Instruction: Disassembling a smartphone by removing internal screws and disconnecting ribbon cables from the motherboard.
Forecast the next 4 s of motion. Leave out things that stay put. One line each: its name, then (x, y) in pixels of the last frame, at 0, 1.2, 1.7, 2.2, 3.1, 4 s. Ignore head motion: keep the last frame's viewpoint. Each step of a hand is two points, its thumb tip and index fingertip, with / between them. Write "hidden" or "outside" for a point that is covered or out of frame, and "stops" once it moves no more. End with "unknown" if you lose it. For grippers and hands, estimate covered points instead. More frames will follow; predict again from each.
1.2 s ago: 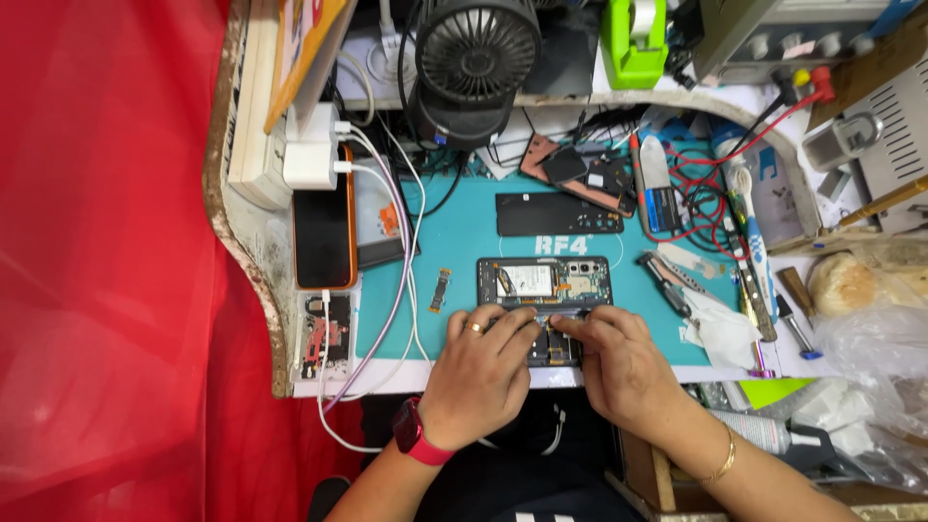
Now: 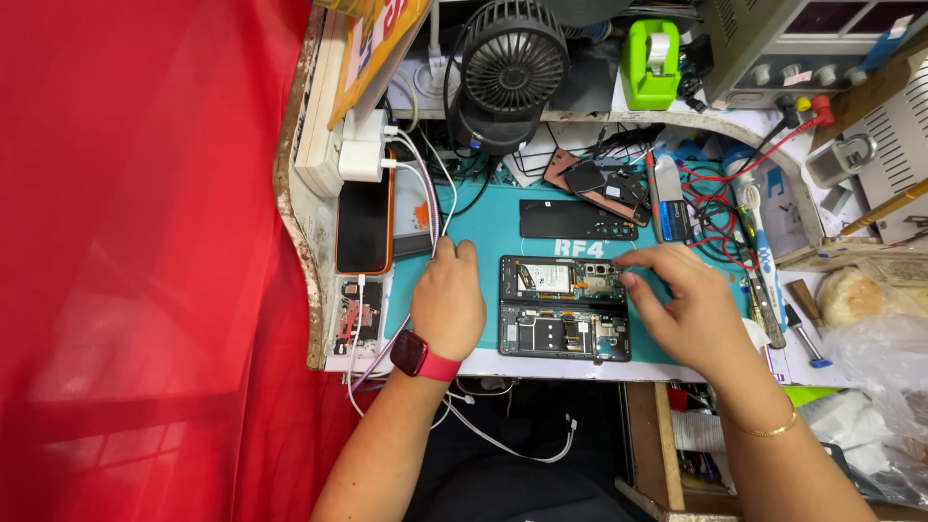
small dark flex ribbon cable: hidden (561, 300) (579, 300) (546, 306) stops
left hand: (462, 278)/(464, 264) (530, 302)/(532, 299) (539, 309)/(551, 299) (514, 336)/(544, 326) stops
right hand: (627, 274)/(616, 262) (588, 321)/(584, 297) (615, 296)/(606, 287) (563, 306)/(559, 308) (575, 327)/(561, 333) (572, 324)/(556, 329)

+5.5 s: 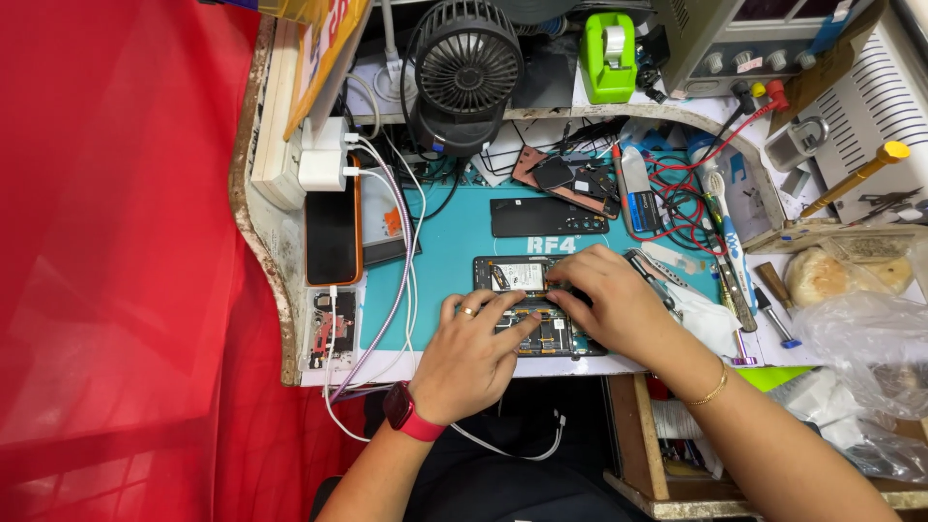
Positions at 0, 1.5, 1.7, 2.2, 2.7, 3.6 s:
left hand: (510, 344)/(538, 322) (523, 294)/(532, 297) (525, 293)/(534, 298) (530, 295)/(533, 300) (527, 297)/(527, 299) (522, 291)/(533, 295)

